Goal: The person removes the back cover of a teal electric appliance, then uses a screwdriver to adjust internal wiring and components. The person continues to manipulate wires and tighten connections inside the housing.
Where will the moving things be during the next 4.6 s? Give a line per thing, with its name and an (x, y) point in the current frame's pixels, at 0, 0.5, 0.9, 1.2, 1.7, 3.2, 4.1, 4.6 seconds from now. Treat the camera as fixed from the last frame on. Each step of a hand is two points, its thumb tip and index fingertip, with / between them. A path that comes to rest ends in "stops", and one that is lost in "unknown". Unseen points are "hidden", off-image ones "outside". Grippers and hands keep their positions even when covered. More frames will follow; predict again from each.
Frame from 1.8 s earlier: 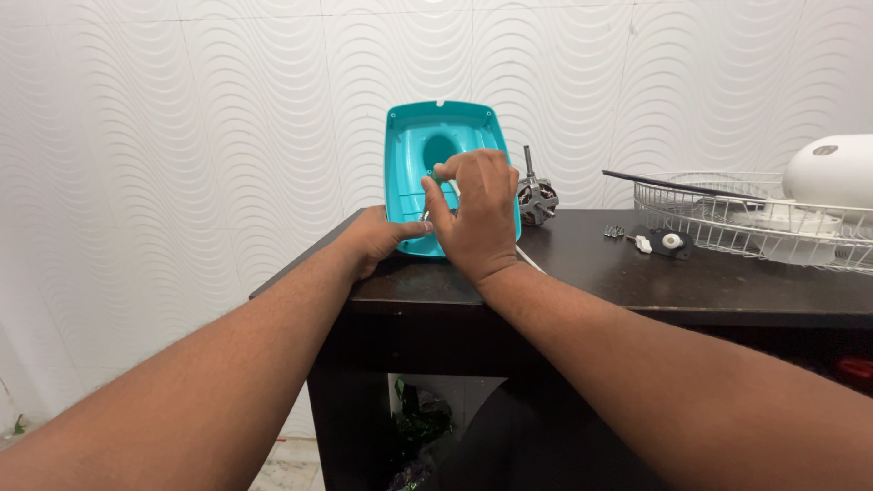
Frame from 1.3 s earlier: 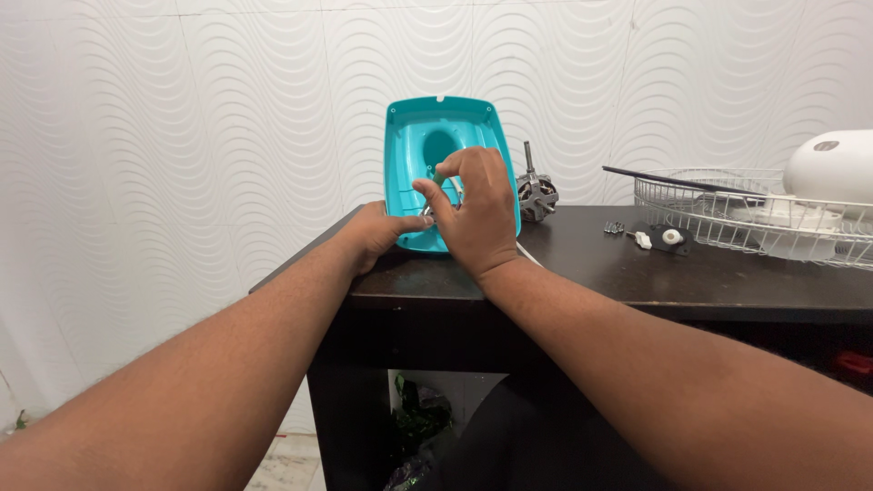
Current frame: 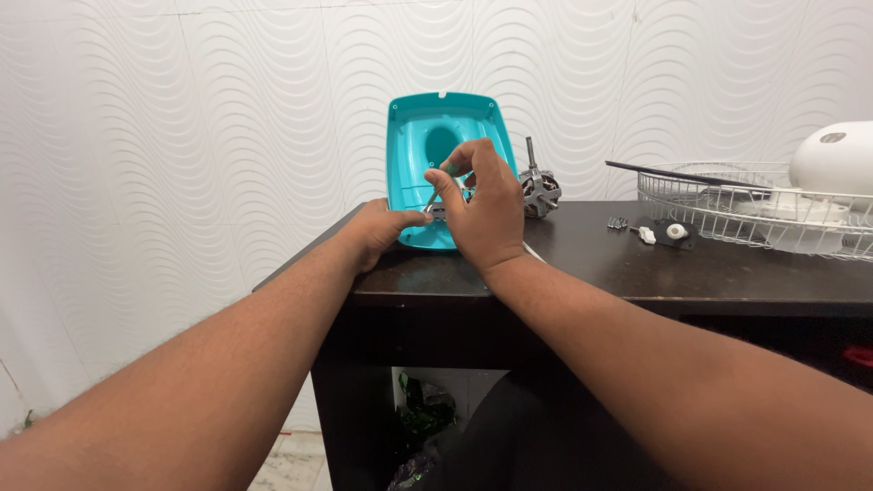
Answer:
green-handled screwdriver: (442, 183) (443, 181) (448, 179) (446, 179) (443, 180) (474, 177) (466, 182) (465, 184)
left hand: (429, 219)/(422, 217) (432, 221)/(392, 162) (424, 217)/(415, 206) (424, 217)/(418, 209) (424, 216)/(418, 210) (421, 207)/(411, 212) (419, 198)/(410, 200) (416, 199)/(405, 212)
right hand: (426, 171)/(456, 163) (422, 176)/(459, 168) (428, 175)/(458, 174) (439, 173)/(447, 158) (440, 179)/(443, 137) (467, 166)/(481, 181) (460, 171)/(472, 182) (461, 171)/(472, 184)

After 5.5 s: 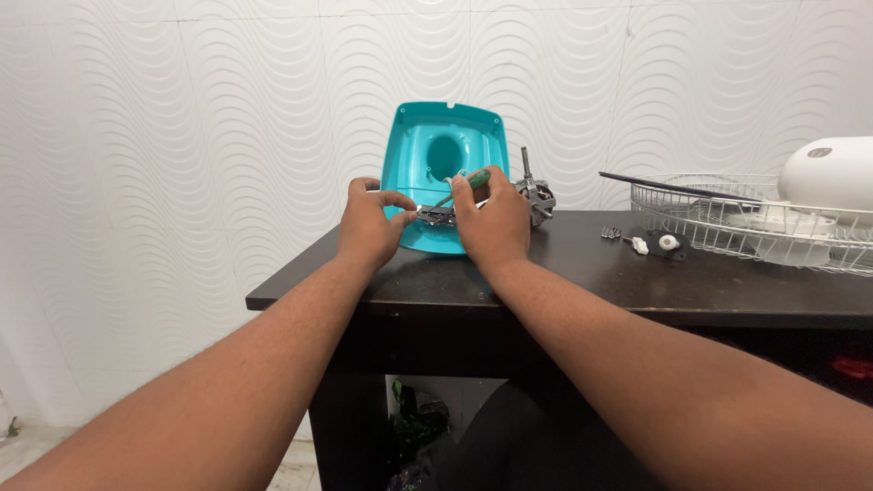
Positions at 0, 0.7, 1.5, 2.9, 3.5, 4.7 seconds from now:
green-handled screwdriver: (460, 190) (457, 195) (430, 231) (427, 257) stops
left hand: (413, 218)/(409, 214) (398, 197)/(391, 197) (400, 190)/(404, 184) (419, 215)/(420, 214) stops
right hand: (456, 180)/(466, 191) (448, 187)/(454, 197) (434, 238)/(442, 228) (427, 224)/(432, 219) (425, 224)/(424, 219) (573, 256)/(590, 244)

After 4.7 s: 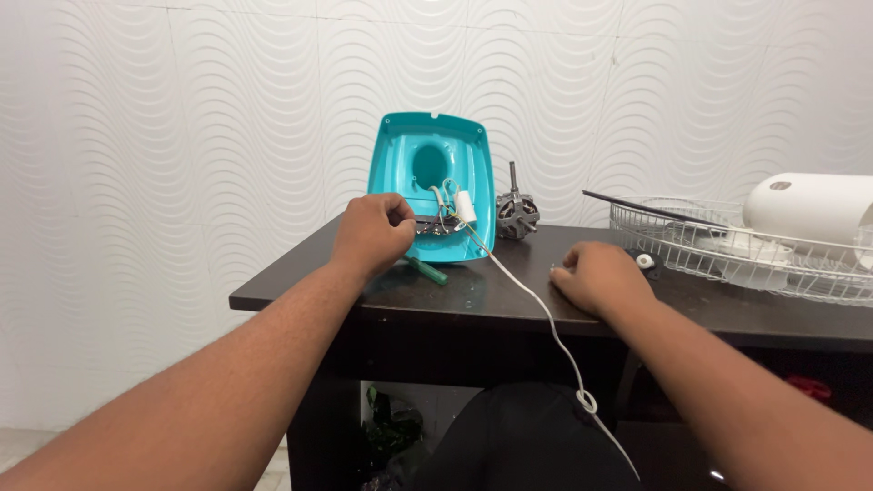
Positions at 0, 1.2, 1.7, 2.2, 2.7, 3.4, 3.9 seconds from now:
left hand: (407, 223)/(408, 225) (404, 229)/(404, 231) (402, 230)/(402, 232) (404, 229)/(403, 231) (403, 232)/(403, 234) (403, 232)/(403, 234) (380, 212)/(383, 212)
right hand: (553, 275)/(569, 264) (520, 263)/(541, 268) (525, 265)/(548, 270) (528, 263)/(550, 269) (530, 260)/(550, 267) (526, 257)/(549, 260) (528, 261)/(554, 265)

